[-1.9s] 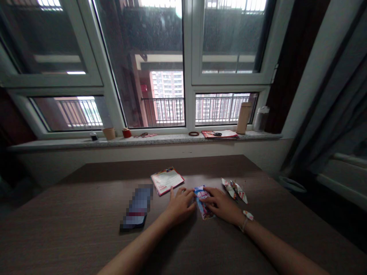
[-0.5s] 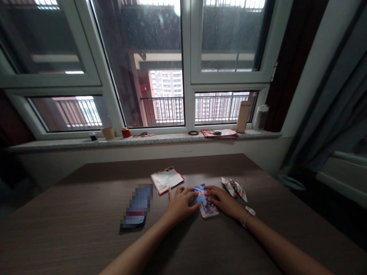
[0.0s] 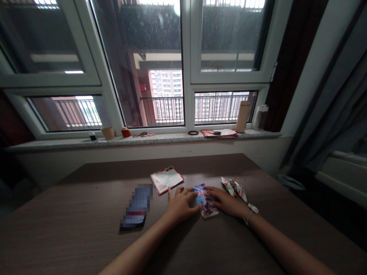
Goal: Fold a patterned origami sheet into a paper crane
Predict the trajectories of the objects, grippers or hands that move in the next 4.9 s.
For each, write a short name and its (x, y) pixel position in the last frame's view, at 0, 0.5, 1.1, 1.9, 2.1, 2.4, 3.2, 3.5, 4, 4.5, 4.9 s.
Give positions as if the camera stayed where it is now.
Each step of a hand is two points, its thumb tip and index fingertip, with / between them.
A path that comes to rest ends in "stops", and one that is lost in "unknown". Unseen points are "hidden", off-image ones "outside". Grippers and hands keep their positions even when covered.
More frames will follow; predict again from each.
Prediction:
blue patterned origami sheet: (205, 202) (202, 199) stops
left hand: (202, 208)/(199, 193) (198, 205)/(196, 191) (195, 205)/(196, 191) (196, 208)/(198, 192) (198, 210)/(198, 193) (200, 214)/(198, 194) stops
right hand: (210, 204)/(203, 195) (209, 204)/(201, 193) (205, 207)/(198, 194) (206, 212)/(201, 193) (206, 213)/(202, 195) (207, 206)/(202, 196) (207, 201)/(208, 202) (207, 195)/(206, 195) (207, 193)/(204, 187) stops

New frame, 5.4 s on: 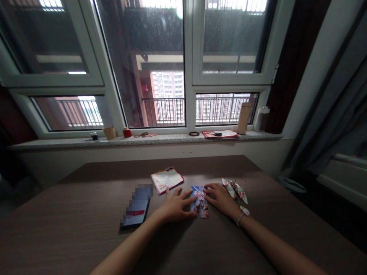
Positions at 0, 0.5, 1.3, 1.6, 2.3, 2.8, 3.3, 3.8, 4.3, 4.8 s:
right hand: (205, 196)/(202, 192) (206, 206)/(202, 191) (208, 222)/(204, 190) (206, 204)/(204, 191) (207, 221)/(204, 190) (207, 204)/(204, 192) (208, 200)/(203, 193) (208, 201)/(204, 196) (208, 196)/(206, 197) (208, 195)/(205, 189)

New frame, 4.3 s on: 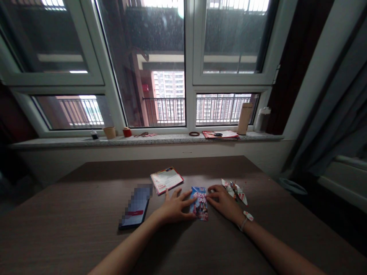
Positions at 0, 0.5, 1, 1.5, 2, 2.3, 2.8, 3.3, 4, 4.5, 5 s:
right hand: (207, 197)/(205, 198) (207, 195)/(204, 190) (207, 195)/(205, 187) (207, 196)/(203, 190) (206, 197)/(202, 194) (205, 201)/(201, 194) (205, 203)/(201, 196) (205, 204)/(202, 196) (204, 205)/(200, 201) (206, 217)/(200, 201) (206, 214)/(201, 196)

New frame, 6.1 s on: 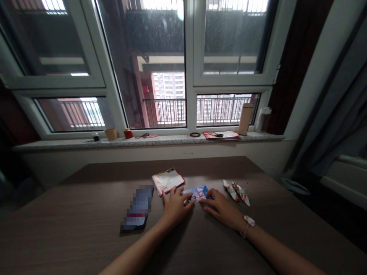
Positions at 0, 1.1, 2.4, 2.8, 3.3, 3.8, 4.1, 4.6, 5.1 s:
left hand: (193, 202)/(193, 194) (188, 202)/(190, 193) (183, 203)/(186, 194) (185, 203)/(191, 196) (190, 203)/(192, 198) (190, 200)/(192, 198) (191, 201)/(192, 199) (193, 206)/(195, 200) (195, 209)/(197, 202)
right hand: (204, 208)/(199, 201) (207, 198)/(208, 204) (210, 202)/(210, 206) (211, 204)/(211, 206) (209, 204)/(207, 205) (208, 205)/(203, 200) (207, 204)/(203, 202) (206, 201)/(203, 195) (206, 198)/(206, 193)

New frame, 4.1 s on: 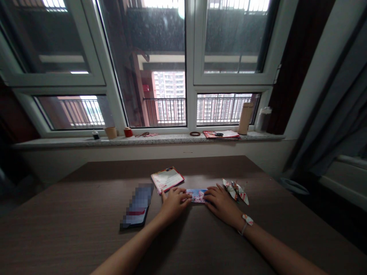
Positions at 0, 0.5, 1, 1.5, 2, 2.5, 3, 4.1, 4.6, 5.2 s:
blue patterned origami sheet: (196, 196) (196, 197) (197, 198) (197, 199) (198, 200) (198, 200) (199, 202) (199, 206) stops
left hand: (190, 199)/(192, 198) (192, 205)/(194, 199) (194, 207)/(196, 200) stops
right hand: (206, 202)/(202, 200) (205, 199)/(202, 193) (205, 197)/(206, 192) (206, 199)/(201, 194) (206, 200)/(202, 195) (205, 200)/(201, 195) (205, 201)/(200, 193) (204, 201)/(200, 196) stops

